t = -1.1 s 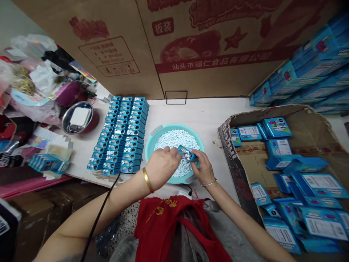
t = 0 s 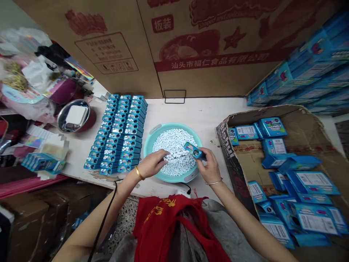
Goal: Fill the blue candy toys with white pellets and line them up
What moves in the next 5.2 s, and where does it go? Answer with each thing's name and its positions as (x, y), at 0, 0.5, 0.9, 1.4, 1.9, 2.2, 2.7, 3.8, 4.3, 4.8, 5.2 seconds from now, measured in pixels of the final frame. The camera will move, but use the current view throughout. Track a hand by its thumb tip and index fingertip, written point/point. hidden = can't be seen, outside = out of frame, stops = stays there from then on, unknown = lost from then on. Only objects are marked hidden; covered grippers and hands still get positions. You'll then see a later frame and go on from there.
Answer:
metal scoop: (174, 156) (173, 160) (172, 163) (124, 181) (129, 167) (167, 152) (178, 154) (177, 153) (178, 155) (182, 162) (170, 146)
teal basin of white pellets: (173, 152) (173, 152) (173, 152) (172, 161) (172, 159) (177, 157) stops
blue candy toy box: (195, 151) (182, 160) (170, 174) (121, 191) (126, 174) stops
blue candy toy box: (314, 182) (314, 182) (314, 182) (314, 182) (314, 182) (320, 165) (251, 152) (204, 171) (203, 161) (186, 164) (195, 162)
left hand: (167, 162)/(171, 156) (171, 165)/(172, 166) (166, 183)/(163, 164) (122, 192)/(122, 185) (129, 176)/(127, 168) (166, 158)/(164, 154) (176, 159)/(175, 156) (177, 156)/(178, 152) (171, 162)/(172, 157) (175, 164)/(176, 167) (164, 151)/(166, 150)
right hand: (199, 159)/(199, 149) (187, 166)/(185, 157) (175, 178)/(174, 168) (185, 155)/(196, 143) (198, 159)/(201, 159) (294, 139)/(307, 144) (263, 151)/(267, 151) (219, 162)/(202, 160) (195, 170)/(207, 152) (182, 170)/(190, 153) (190, 170)/(198, 153)

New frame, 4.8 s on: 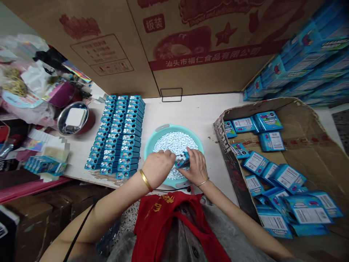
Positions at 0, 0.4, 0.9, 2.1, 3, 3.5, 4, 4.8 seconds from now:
metal scoop: (178, 158) (167, 144) (183, 156) (167, 158) (177, 154) (166, 143) (178, 156) (179, 158)
blue candy toy box: (183, 160) (191, 157) (205, 150) (194, 150) (184, 153) (193, 147) (200, 145) (185, 157)
left hand: (171, 161)/(172, 163) (162, 149)/(164, 148) (175, 162)/(178, 157) (161, 161)/(164, 160) (169, 158)/(171, 157) (160, 149)/(161, 147) (175, 161)/(176, 156) (170, 160)/(171, 162)
right hand: (179, 166)/(186, 149) (186, 166)/(194, 149) (205, 158)/(211, 149) (200, 158)/(199, 149) (192, 160)/(188, 152) (197, 156)/(194, 147) (201, 153)/(206, 147) (191, 163)/(188, 154)

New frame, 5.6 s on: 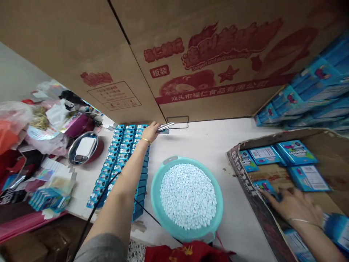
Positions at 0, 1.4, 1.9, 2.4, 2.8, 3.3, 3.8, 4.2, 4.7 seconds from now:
metal scoop: (166, 126) (193, 195) (194, 205) (191, 196) (190, 191) (191, 203) (196, 208) (182, 186) (195, 206)
blue candy toy box: (266, 189) (238, 205) (207, 198) (206, 198) (223, 194) (214, 195) (201, 198) (213, 196) (221, 195)
left hand: (160, 133)/(161, 129) (188, 203)/(193, 195) (184, 214)/(188, 205) (179, 202)/(181, 201) (184, 199)/(189, 196) (182, 214)/(186, 204) (187, 215)/(188, 216) (175, 193)/(179, 191) (187, 215)/(189, 206)
right hand: (264, 189)/(275, 191) (238, 217)/(246, 205) (217, 209)/(213, 197) (213, 208)/(209, 197) (224, 205)/(230, 195) (219, 205)/(219, 194) (208, 208)/(204, 197) (217, 206)/(218, 195) (222, 205)/(225, 195)

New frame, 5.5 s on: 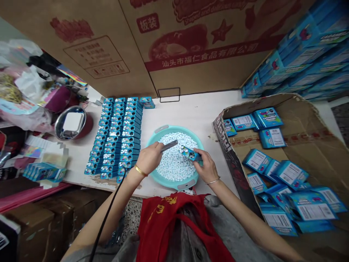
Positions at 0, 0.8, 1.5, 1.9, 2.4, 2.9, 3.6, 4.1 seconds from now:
metal scoop: (170, 145) (184, 161) (179, 159) (179, 148) (159, 108) (144, 101) (170, 167) (184, 152)
blue candy toy box: (191, 154) (201, 149) (185, 160) (183, 160) (159, 111) (146, 103) (147, 106) (147, 106)
blue candy toy box: (230, 127) (230, 127) (230, 127) (230, 127) (230, 127) (225, 136) (215, 151) (211, 153)
left hand: (162, 152)/(163, 150) (178, 167)/(179, 161) (171, 166)/(174, 167) (172, 164)/(173, 148) (157, 119)/(156, 114) (142, 107)/(141, 100) (164, 172)/(168, 170) (179, 157)/(180, 152)
right hand: (195, 160)/(194, 151) (201, 156)/(207, 149) (189, 164)/(186, 155) (184, 165)/(186, 155) (229, 122)/(236, 124) unknown

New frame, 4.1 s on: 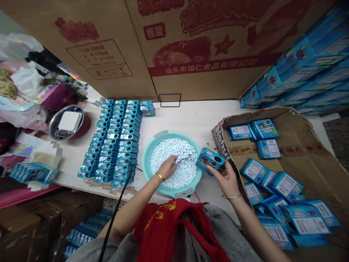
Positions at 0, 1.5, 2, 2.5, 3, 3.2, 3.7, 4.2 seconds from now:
metal scoop: (183, 159) (181, 159) (177, 166) (180, 169) (168, 150) (180, 161) (174, 167) (180, 165)
blue candy toy box: (211, 162) (203, 156) (189, 161) (184, 165) (191, 160) (197, 156) (192, 159) (183, 163)
left hand: (178, 164)/(179, 159) (174, 168)/(179, 162) (169, 173)/(173, 167) (171, 175)/(174, 175) (161, 156)/(165, 154) (172, 167)/(177, 164) (169, 174)/(172, 168) (170, 171)/(174, 168)
right hand: (209, 167)/(213, 158) (201, 164)/(207, 157) (196, 169)/(194, 159) (191, 171)/(187, 162) (196, 167)/(195, 158) (199, 164)/(201, 157) (197, 166)/(196, 158) (190, 170)/(187, 161)

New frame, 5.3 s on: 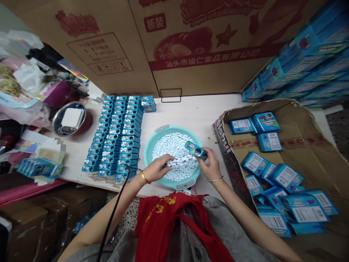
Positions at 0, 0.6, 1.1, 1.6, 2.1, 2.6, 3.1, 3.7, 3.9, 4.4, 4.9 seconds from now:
metal scoop: (179, 160) (180, 155) (173, 161) (179, 156) (191, 142) (148, 106) (149, 108) (154, 143) (147, 138) (158, 130) (181, 148)
teal basin of white pellets: (174, 156) (174, 156) (174, 156) (174, 156) (174, 156) (174, 156) (174, 156) (182, 157) (177, 159) (180, 153) (180, 153)
blue candy toy box: (196, 151) (185, 155) (194, 150) (185, 153) (188, 148) (148, 113) stops
blue candy toy box: (266, 122) (266, 122) (266, 122) (266, 122) (266, 122) (254, 119) (257, 134) (212, 147) (206, 155) (211, 159) (211, 151)
left hand: (173, 168)/(176, 162) (170, 159)/(173, 157) (172, 167)/(174, 162) (170, 162)/(175, 161) (180, 145)/(186, 138) (145, 113)/(147, 108) (148, 116)/(146, 111) (154, 153)/(150, 148) (153, 147)/(150, 144) (157, 138)/(157, 135) (174, 158)/(181, 153)
right hand: (199, 157)/(200, 150) (191, 162)/(189, 154) (196, 156)/(198, 149) (192, 160)/(189, 152) (191, 148)/(191, 137) (243, 119)/(263, 120) (241, 136)/(257, 132) (205, 146)/(203, 146) (204, 150)/(204, 150) (201, 163)/(214, 153) (217, 149)/(211, 142)

